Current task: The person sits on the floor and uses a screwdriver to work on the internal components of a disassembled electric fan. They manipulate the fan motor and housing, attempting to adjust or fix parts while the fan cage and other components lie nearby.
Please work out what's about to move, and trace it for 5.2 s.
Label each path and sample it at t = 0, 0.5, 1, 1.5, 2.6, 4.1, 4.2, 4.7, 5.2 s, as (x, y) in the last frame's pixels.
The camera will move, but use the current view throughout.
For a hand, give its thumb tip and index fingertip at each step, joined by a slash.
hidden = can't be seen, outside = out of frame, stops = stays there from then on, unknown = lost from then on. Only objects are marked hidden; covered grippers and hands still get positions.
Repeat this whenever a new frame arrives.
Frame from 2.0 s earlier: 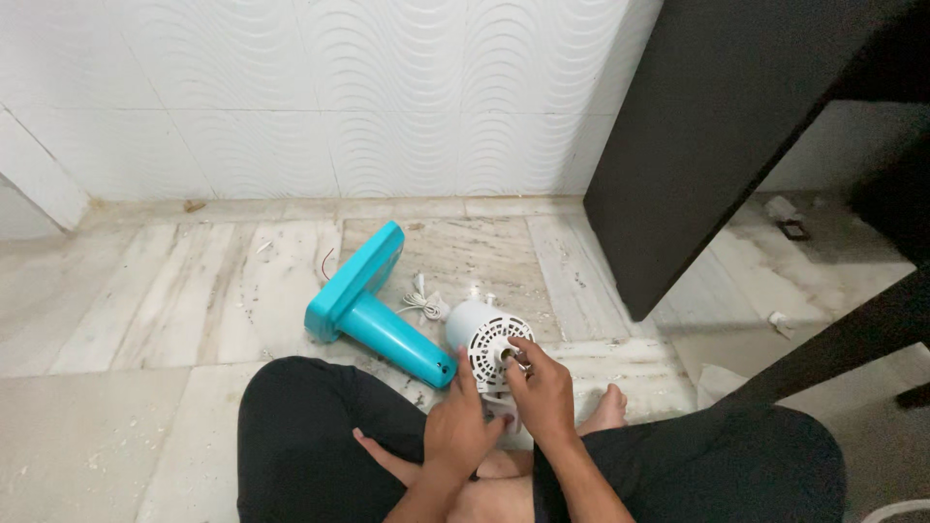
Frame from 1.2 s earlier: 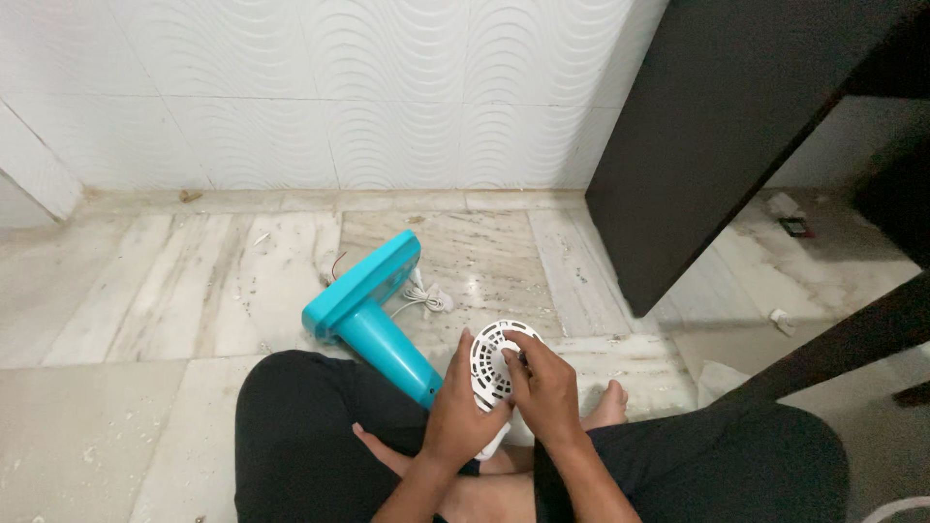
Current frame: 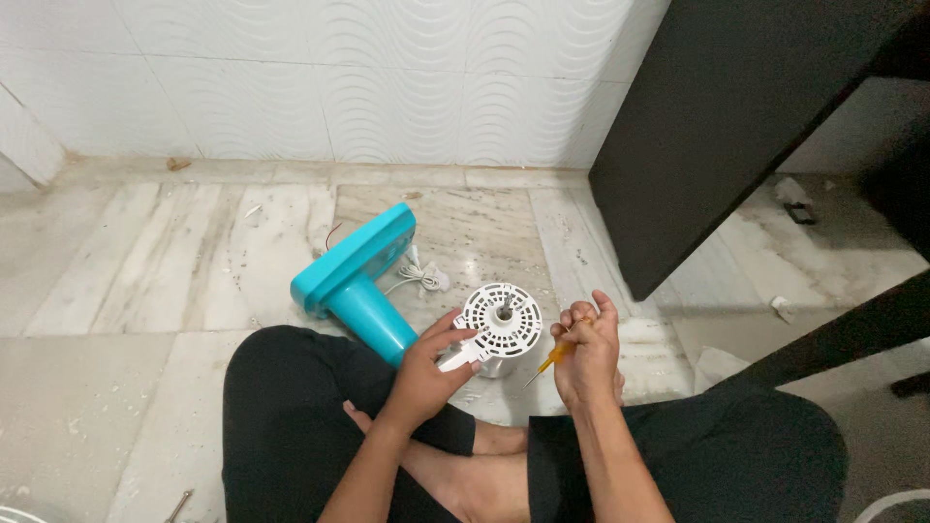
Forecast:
yellow-handled screwdriver: (557, 354) (563, 331) (560, 318) (562, 309) (574, 302) (546, 307) (541, 307) (532, 303) (530, 303)
left hand: (478, 367)/(477, 332) (471, 349)/(463, 316) (464, 346)/(463, 318) (468, 346)/(465, 316) (462, 341)/(462, 322) (488, 364)/(504, 339) stops
right hand: (569, 336)/(592, 293) (581, 307)/(585, 293) (542, 311)/(554, 282) (538, 309)/(540, 298) (552, 308)/(555, 289) (526, 317)/(540, 302) (522, 318)/(535, 305) (515, 320)/(522, 310) (514, 322)/(519, 304)

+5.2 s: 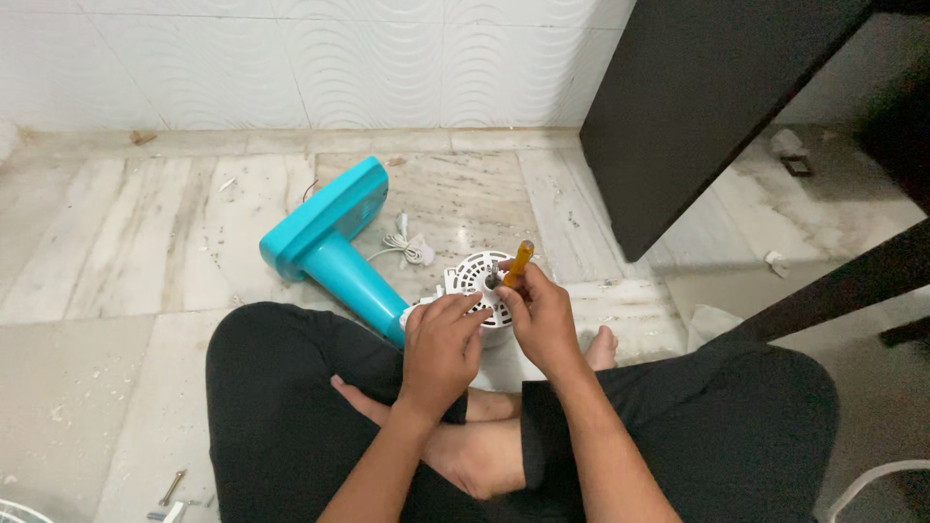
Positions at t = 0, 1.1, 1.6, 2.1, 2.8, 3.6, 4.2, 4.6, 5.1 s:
white fan motor housing: (484, 291) (505, 301) (505, 301) (505, 301) (505, 301) (509, 294) stops
yellow-handled screwdriver: (516, 269) (506, 264) (510, 261) (507, 259) (503, 264) (492, 257) (495, 265) (497, 272) (494, 275)
left hand: (478, 332)/(489, 312) (507, 269)/(502, 254) (514, 265)/(511, 249) (510, 266)/(509, 246) (510, 270)/(500, 256) (498, 265)/(499, 240) (513, 271)/(489, 265) (522, 277)/(488, 276) (509, 279)/(502, 264)
right hand: (500, 290)/(505, 270) (504, 297)/(505, 277) (532, 285)/(535, 272) (541, 281)/(541, 263) (540, 278)/(540, 263) (469, 316)/(529, 252) (467, 315)/(527, 254) (471, 311)/(527, 257) (477, 304)/(528, 256)

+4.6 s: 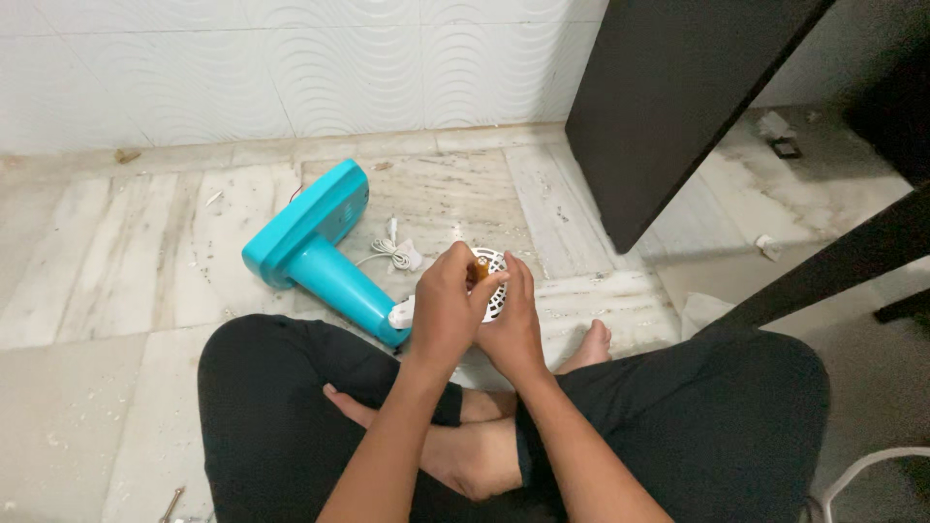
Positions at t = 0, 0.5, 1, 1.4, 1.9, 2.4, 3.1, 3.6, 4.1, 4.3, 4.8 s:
white fan motor housing: (488, 289) (492, 287) (491, 287) (488, 285) (473, 282) (468, 285) (472, 291) stops
yellow-handled screwdriver: (480, 270) (476, 273) (486, 268) (491, 268) (497, 284) (488, 275) (496, 272) (492, 275) (496, 278) (490, 274) (494, 282)
left hand: (505, 273)/(471, 274) (491, 276)/(484, 262) (496, 277)/(485, 278) (505, 275)/(490, 268) (494, 297)/(497, 288) (481, 323)/(473, 290) (480, 322)/(450, 284) stops
right hand: (458, 311)/(512, 253) (464, 303)/(512, 252) (469, 302)/(511, 251) (470, 300)/(511, 251) (515, 276)/(514, 239) (487, 284)/(487, 253) (490, 280)/(502, 246) (499, 276)/(498, 247) (497, 272)/(503, 248) (492, 276)/(494, 246) (495, 273)/(501, 255)

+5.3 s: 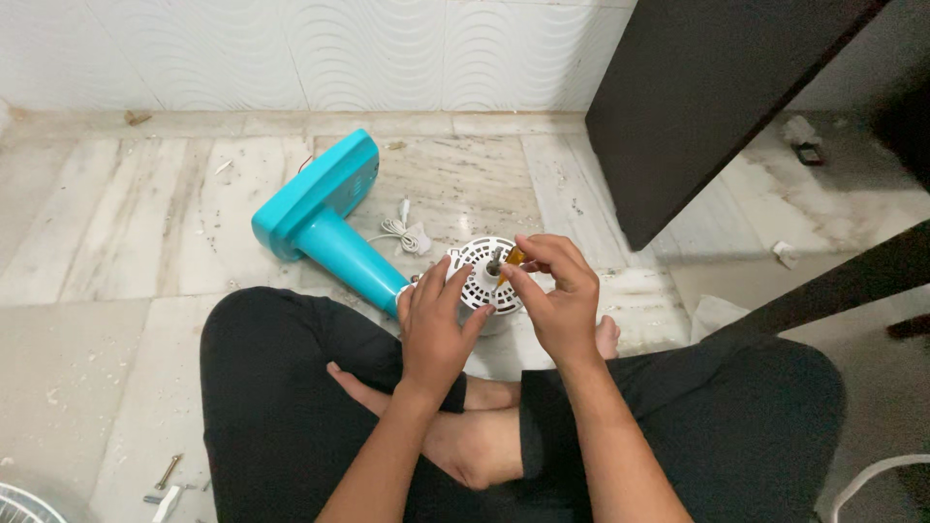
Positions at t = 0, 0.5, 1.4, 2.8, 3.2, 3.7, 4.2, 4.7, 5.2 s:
left hand: (491, 309)/(467, 267) (491, 311)/(466, 268) (490, 326)/(461, 268) stops
right hand: (508, 269)/(517, 239) (514, 263)/(511, 233) (508, 270)/(516, 240) (526, 264)/(529, 236) (505, 276)/(506, 258) (523, 266)/(515, 246) (534, 259)/(533, 240) stops

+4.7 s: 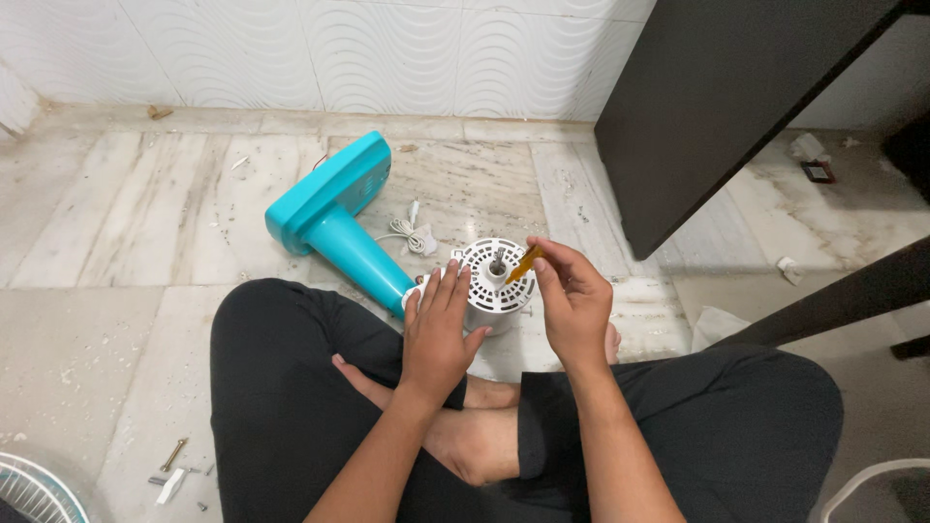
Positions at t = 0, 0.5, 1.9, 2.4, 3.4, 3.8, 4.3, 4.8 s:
right hand: (536, 264)/(537, 243) (531, 265)/(535, 241) (535, 261)/(529, 248) (524, 266)/(530, 250) (520, 269)/(529, 257) (512, 274)/(524, 258) (513, 276)/(521, 257) (518, 270)/(523, 248)

